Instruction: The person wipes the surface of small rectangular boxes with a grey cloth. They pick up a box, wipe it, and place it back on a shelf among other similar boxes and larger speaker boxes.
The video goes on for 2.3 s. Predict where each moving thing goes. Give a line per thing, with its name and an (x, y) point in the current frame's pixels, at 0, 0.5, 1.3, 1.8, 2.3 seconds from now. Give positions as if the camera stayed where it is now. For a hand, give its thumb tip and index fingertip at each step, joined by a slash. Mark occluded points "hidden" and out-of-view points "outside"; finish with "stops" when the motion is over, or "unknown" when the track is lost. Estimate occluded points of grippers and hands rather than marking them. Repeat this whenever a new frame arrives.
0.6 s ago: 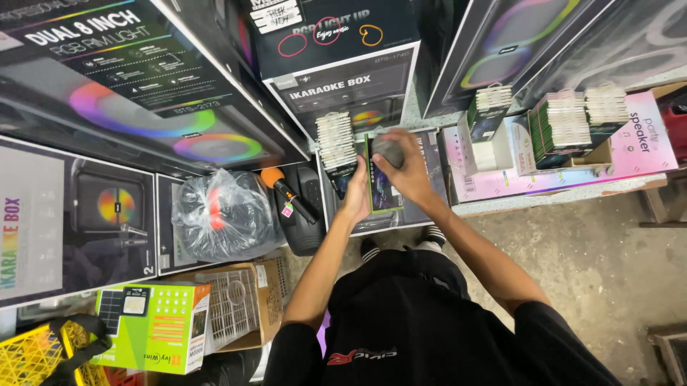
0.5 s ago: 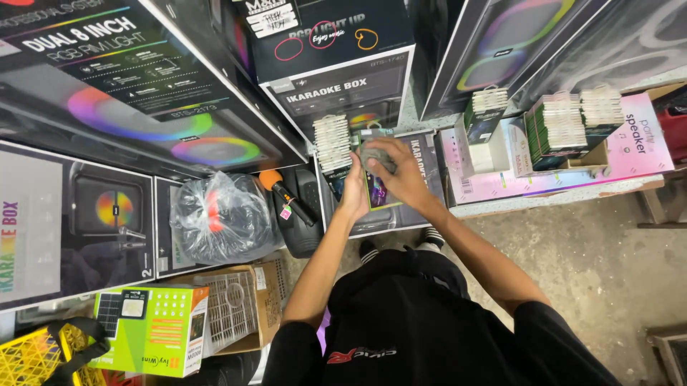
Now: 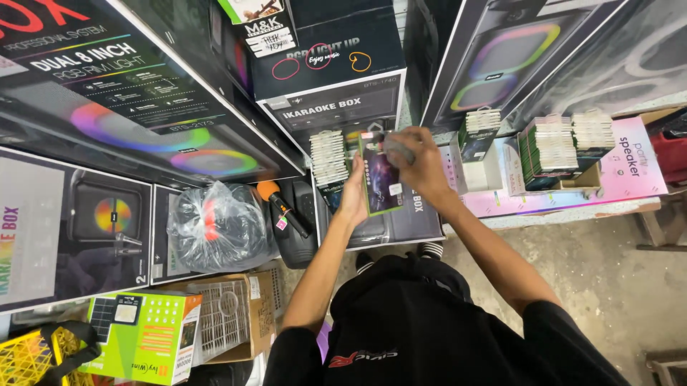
small flat dark box with green edges: (381, 175) (375, 164) (358, 149) (373, 161) (384, 164)
left hand: (357, 154)/(375, 147) (342, 152)/(364, 140) (334, 136)/(353, 121) (352, 137)/(377, 138) (352, 137)/(389, 144)
right hand: (391, 155)/(389, 137) (383, 158)/(376, 139) (396, 170)/(389, 154) (388, 161)/(384, 143) (403, 159)/(390, 139)

